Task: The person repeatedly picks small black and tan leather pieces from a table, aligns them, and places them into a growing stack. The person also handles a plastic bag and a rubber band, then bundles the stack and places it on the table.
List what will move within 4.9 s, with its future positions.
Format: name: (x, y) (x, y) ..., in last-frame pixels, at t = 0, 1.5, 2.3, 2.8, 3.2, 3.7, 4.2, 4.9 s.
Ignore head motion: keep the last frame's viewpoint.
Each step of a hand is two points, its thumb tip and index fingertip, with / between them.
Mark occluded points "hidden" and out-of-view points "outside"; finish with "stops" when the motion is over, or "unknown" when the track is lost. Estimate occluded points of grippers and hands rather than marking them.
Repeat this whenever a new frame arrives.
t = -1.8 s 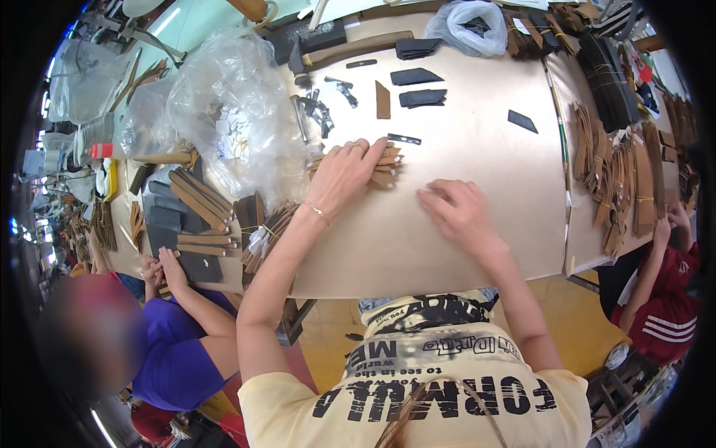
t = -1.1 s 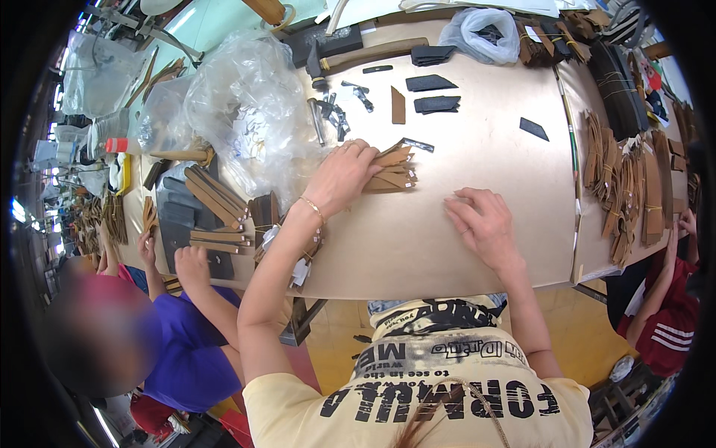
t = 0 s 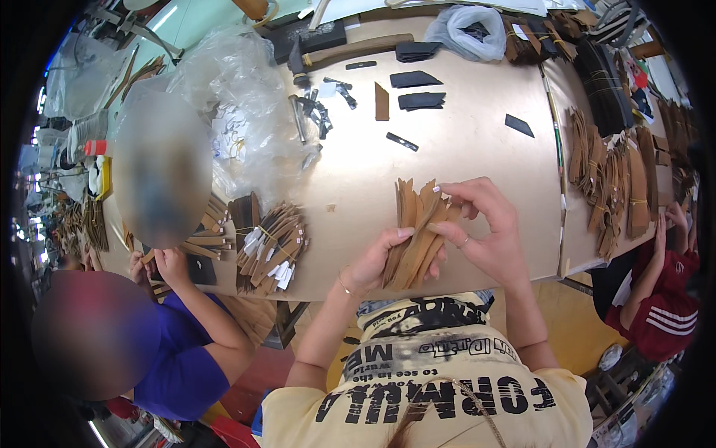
bunch of tan leather strips: (414, 233) (343, 227) (357, 233) (414, 225) (400, 197) (394, 203) (397, 202) (395, 181)
single tan leather strip: (426, 222) (456, 219) (464, 194) (469, 220) (453, 212) (461, 220) (464, 223) (446, 218)
left hand: (405, 222)/(440, 241) (366, 230)/(370, 220) (364, 228)/(383, 222) (414, 220)/(436, 223) (419, 199)/(420, 182) (406, 196)/(415, 202) (412, 187)/(422, 191) (416, 155)/(422, 160)
right hand: (440, 227)/(443, 195) (490, 217)/(495, 199) (469, 199)/(473, 171) (482, 229)/(472, 216) (465, 228)/(464, 209) (464, 235)/(474, 213) (465, 236)/(478, 212) (451, 229)/(463, 208)

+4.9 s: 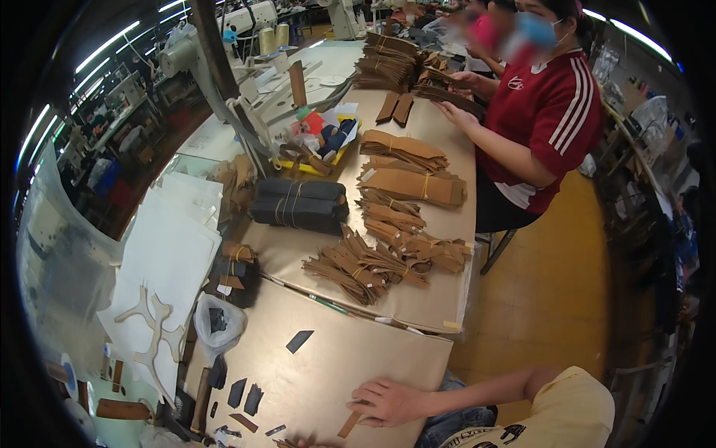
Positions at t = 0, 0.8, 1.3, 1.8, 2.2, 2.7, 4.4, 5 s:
bunch of tan leather strips: (302, 444) outside outside outside outside (285, 447) (272, 444) (279, 434)
single tan leather strip: hidden hidden hidden hidden hidden hidden (337, 401) (347, 387)
left hand: (290, 422)/(299, 416) outside/(314, 431) outside/(366, 444) outside/(377, 442) outside/(350, 436) (279, 440)/(284, 437) (267, 436)/(266, 428) (293, 427)/(295, 423)
right hand: (363, 421)/(351, 405) (366, 402)/(359, 391) outside/(344, 446) outside/(358, 443) outside outside (333, 388)/(333, 379) (355, 366)/(351, 364)

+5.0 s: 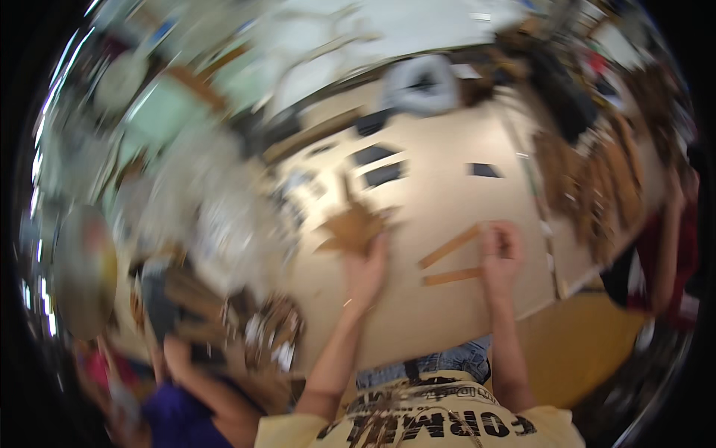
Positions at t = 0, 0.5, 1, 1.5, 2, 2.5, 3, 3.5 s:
bunch of tan leather strips: (355, 228) (375, 204) (348, 219) (347, 228) (357, 213) (367, 207) (415, 265) (442, 294)
banded leather bundle with white labels: hidden (257, 339) (489, 346) hidden (262, 300) (262, 332) stops
left hand: (379, 234)/(381, 232) (396, 213)/(390, 207) (366, 220)/(365, 216) (361, 223)/(361, 211) (384, 211)/(387, 213) (385, 210)/(392, 211) (397, 250)/(439, 242) (439, 283)/(461, 291)
right hand: (487, 237)/(488, 232) (300, 337)/(270, 326) (268, 346)/(247, 316) unknown

